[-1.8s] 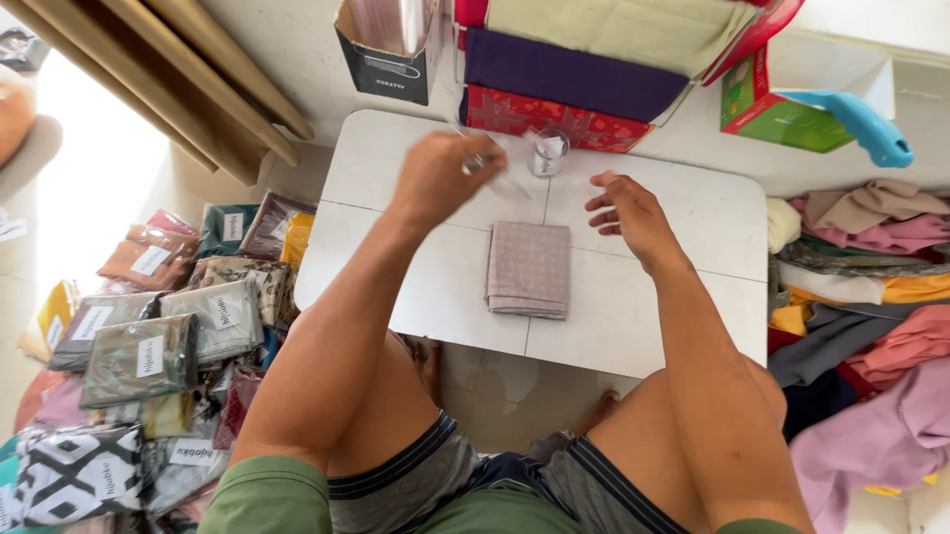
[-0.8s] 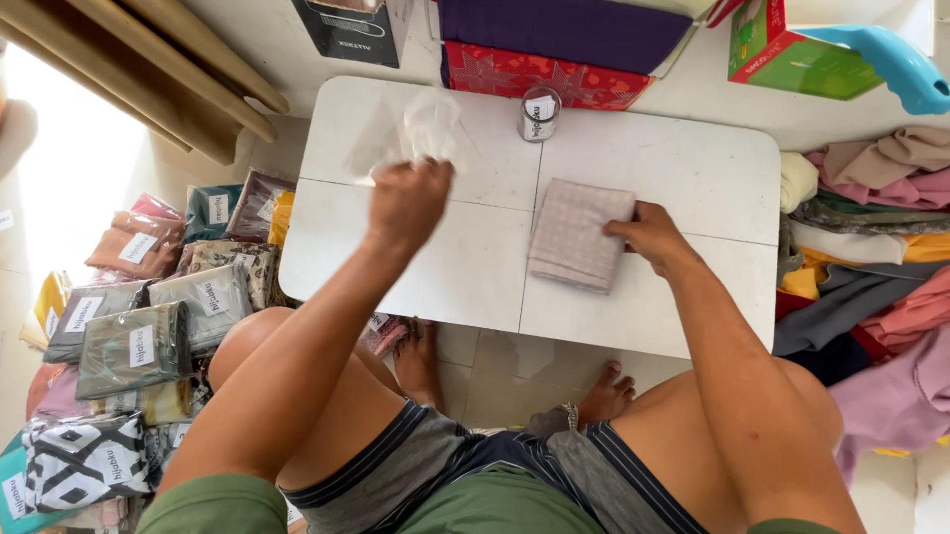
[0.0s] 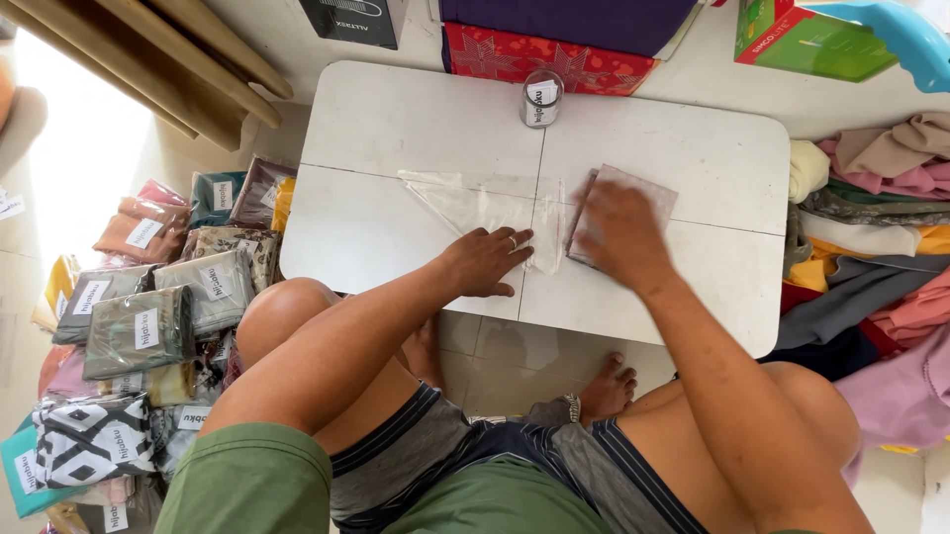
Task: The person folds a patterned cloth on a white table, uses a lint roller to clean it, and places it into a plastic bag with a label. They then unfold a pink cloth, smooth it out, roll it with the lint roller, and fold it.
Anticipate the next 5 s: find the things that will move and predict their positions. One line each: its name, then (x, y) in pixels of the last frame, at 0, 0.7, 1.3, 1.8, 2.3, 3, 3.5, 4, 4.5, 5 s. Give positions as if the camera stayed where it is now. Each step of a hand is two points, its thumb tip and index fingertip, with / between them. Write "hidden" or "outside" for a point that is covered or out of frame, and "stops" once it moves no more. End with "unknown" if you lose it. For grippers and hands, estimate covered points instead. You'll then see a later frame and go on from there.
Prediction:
folded mauve patterned cloth: (626, 215) (631, 215) (607, 217) (598, 225) (582, 213) (578, 204) (550, 213) (586, 208) (564, 259) (573, 241)
clear plastic bag: (487, 212) (464, 192) (429, 194) (422, 191) (422, 191) (422, 191) (422, 191) (422, 191) (457, 197) (464, 203)
left hand: (508, 289)/(527, 249) (451, 231)/(436, 214) (515, 233)/(508, 157) (574, 207)/(576, 195) (543, 213)/(543, 165) (530, 233)/(560, 169) (552, 222)/(531, 175) (510, 132)/(516, 143) (513, 244)/(517, 218) (509, 219)/(513, 217)
right hand: (582, 231)/(581, 195) (544, 233)/(552, 201) (614, 224)/(634, 197) (735, 173)/(644, 168) (618, 226)/(618, 192) (648, 198)/(645, 195) (675, 227)/(597, 212) (570, 214)/(582, 176) (562, 271)/(550, 242) (573, 239)/(574, 220)

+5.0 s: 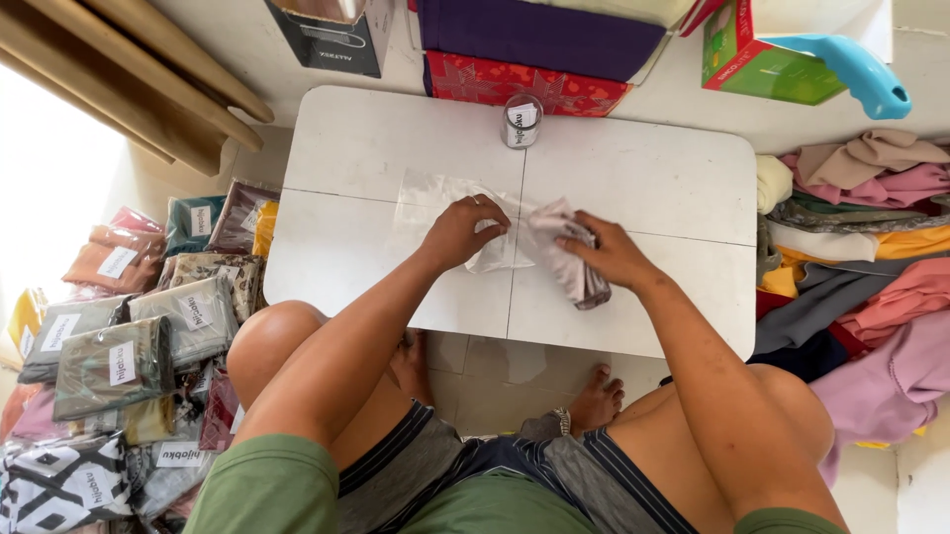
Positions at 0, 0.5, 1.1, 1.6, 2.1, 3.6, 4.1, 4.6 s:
folded mauve patterned cloth: (566, 252) (576, 252) (577, 252) (557, 250) (543, 237) (538, 213) (544, 215) (547, 236)
clear plastic bag: (460, 217) (486, 226) (507, 208) (488, 205) (478, 213) (471, 229) (488, 222) (502, 234)
left hand: (502, 232)/(505, 229) (519, 218)/(527, 213) (539, 215)/(547, 208) (456, 223)/(473, 214) (540, 222)/(522, 214) (509, 190)/(541, 197) (508, 188)/(563, 185) (533, 204)/(573, 198)
right hand: (565, 250)/(565, 232) (562, 256)/(583, 196) (560, 246)/(572, 209) (542, 244)/(547, 202) (537, 235)/(568, 182) (573, 241)/(538, 212) (582, 242)/(549, 214) (557, 282)/(557, 245)

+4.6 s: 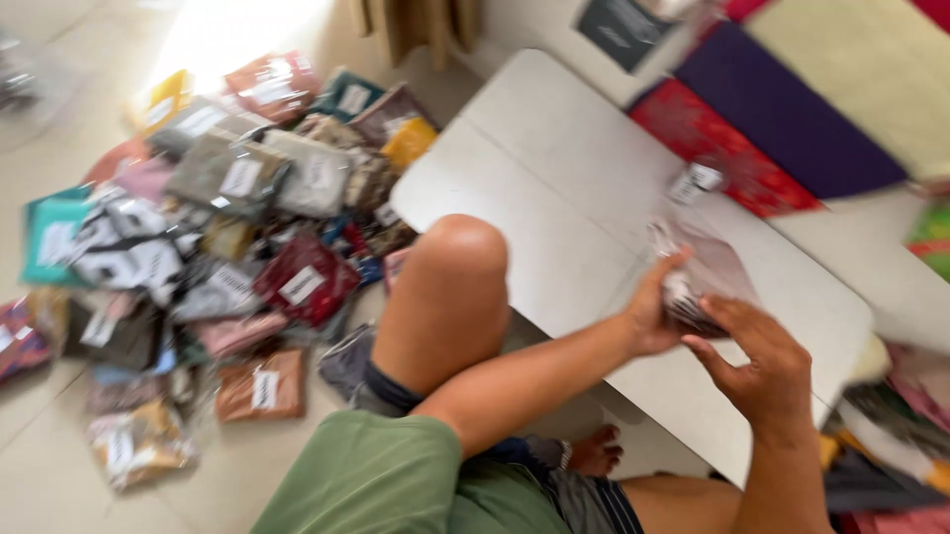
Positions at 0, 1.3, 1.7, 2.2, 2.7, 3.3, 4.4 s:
folded mauve patterned cloth: (684, 289) (751, 302) (621, 287) (589, 242) (581, 247) (582, 244) (589, 254)
clear plastic bag: (695, 271) (767, 307) (651, 275) (609, 247) (602, 256) (602, 255) (611, 262)
white hijabku paper label: hidden hidden hidden hidden hidden (752, 212) (690, 267)
left hand: (682, 253)/(715, 268) (771, 287)/(779, 287) (750, 230)/(753, 133) (571, 282)/(590, 265) (558, 289)/(590, 272) (563, 289)/(591, 270) (567, 276)/(579, 242)
right hand: (682, 337)/(707, 306) (723, 342)/(815, 245) (675, 291)/(670, 270) (706, 231)/(718, 220) (699, 176)/(702, 164) (761, 222)/(771, 214) (697, 273)/(696, 265)

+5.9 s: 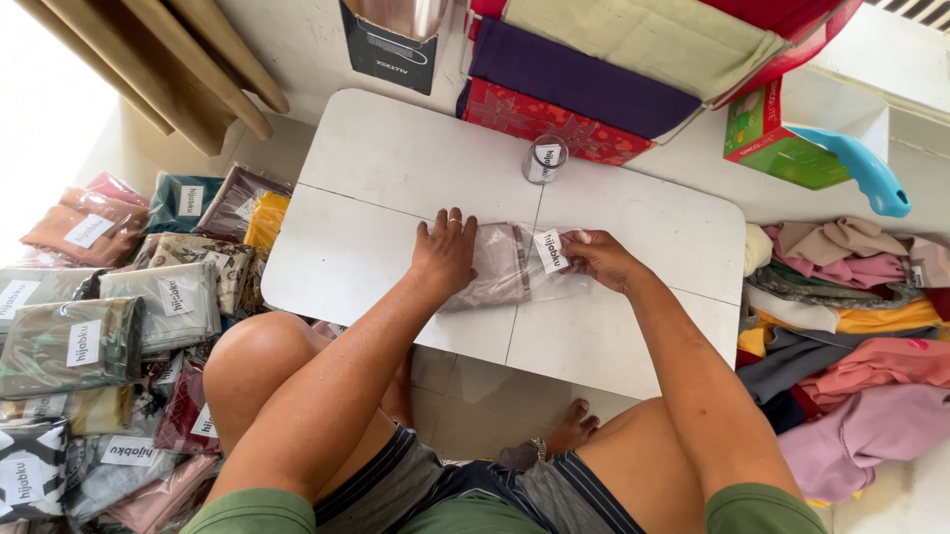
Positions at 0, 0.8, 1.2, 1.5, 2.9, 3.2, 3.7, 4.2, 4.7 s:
folded mauve patterned cloth: (487, 267) (491, 279) (496, 276) (499, 273) (519, 255) (557, 250) (566, 264) (564, 265) (565, 245)
clear plastic bag: (508, 267) (503, 276) (507, 273) (508, 270) (533, 230) (562, 234) (574, 248) (568, 249) (565, 245)
white hijabku paper label: (551, 251) (535, 265) (525, 262) (521, 267) (523, 257) (553, 264) (559, 275) (556, 277) (566, 242)
left hand: (469, 275)/(467, 222) (482, 272)/(466, 246) (493, 266)/(480, 240) (499, 257)/(485, 239) (507, 274)/(507, 237) (541, 239)/(549, 216) (547, 225)/(553, 227) (544, 227)/(548, 205) (544, 246)/(533, 223)
right hand: (561, 251)/(562, 245) (536, 277)/(536, 264) (534, 273)/(533, 260) (532, 274)/(532, 261) (573, 258)/(569, 225) (597, 258)/(598, 236) (633, 246)/(623, 245) (632, 246)/(618, 242) (599, 258)/(602, 243)

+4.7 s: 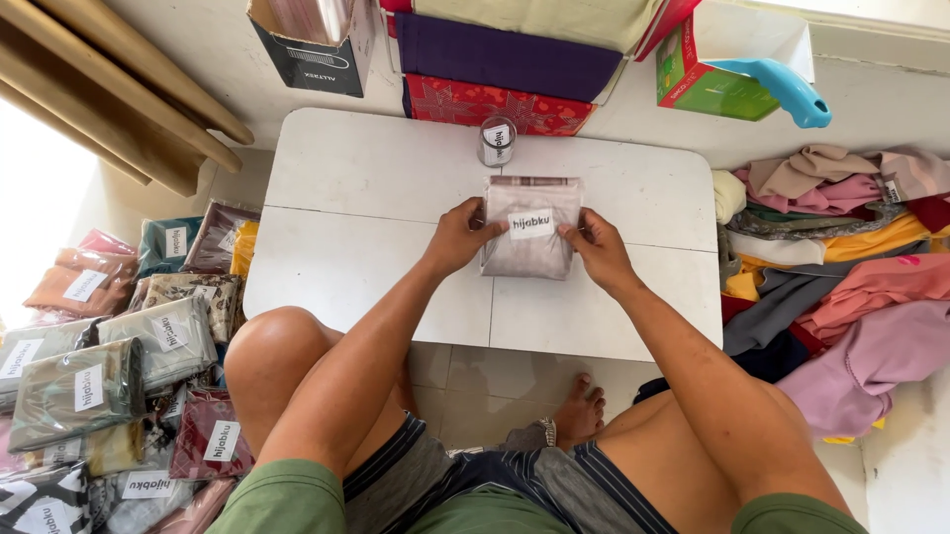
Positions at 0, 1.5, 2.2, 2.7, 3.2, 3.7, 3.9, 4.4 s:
folded mauve patterned cloth: (530, 227) (190, 238) stops
clear plastic bag: (530, 227) (190, 238) stops
white hijabku paper label: (531, 224) (191, 231) stops
pink scallop-edged cloth: (862, 356) (862, 356) (862, 356) (866, 353) (936, 376) (639, 299) (601, 309) (611, 322)
left hand: (504, 230)/(492, 211) (263, 265)/(231, 282) (529, 215)/(543, 195) (528, 301)/(533, 275) (577, 273)/(590, 239) (628, 191)/(662, 149) (578, 190)/(592, 182) (487, 118)/(489, 84)
right hand: (559, 232)/(560, 218) (560, 233)/(555, 223) (705, 341)/(704, 321) (819, 354)/(867, 357) outside (652, 181)/(655, 176) (614, 228)/(616, 203) (688, 254)/(687, 240)

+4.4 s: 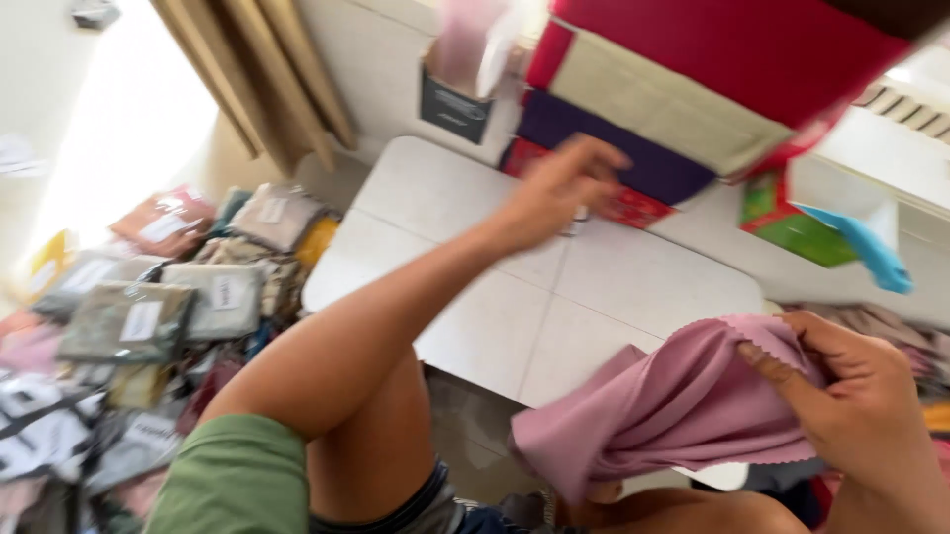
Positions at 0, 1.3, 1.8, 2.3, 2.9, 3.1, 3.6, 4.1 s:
pink scallop-edged cloth: (675, 403) (649, 316) (646, 278) (631, 326) (626, 341) (632, 332) (640, 344) (639, 348)
left hand: (606, 187)/(618, 159) (519, 181)/(566, 147) (447, 101)/(485, 75) (527, 195)/(550, 181) (594, 270)/(604, 263) (613, 251)/(626, 242) (636, 266)/(644, 263) (633, 283)/(653, 268)
right hand: (759, 363)/(761, 349) (893, 372)/(940, 317) unknown

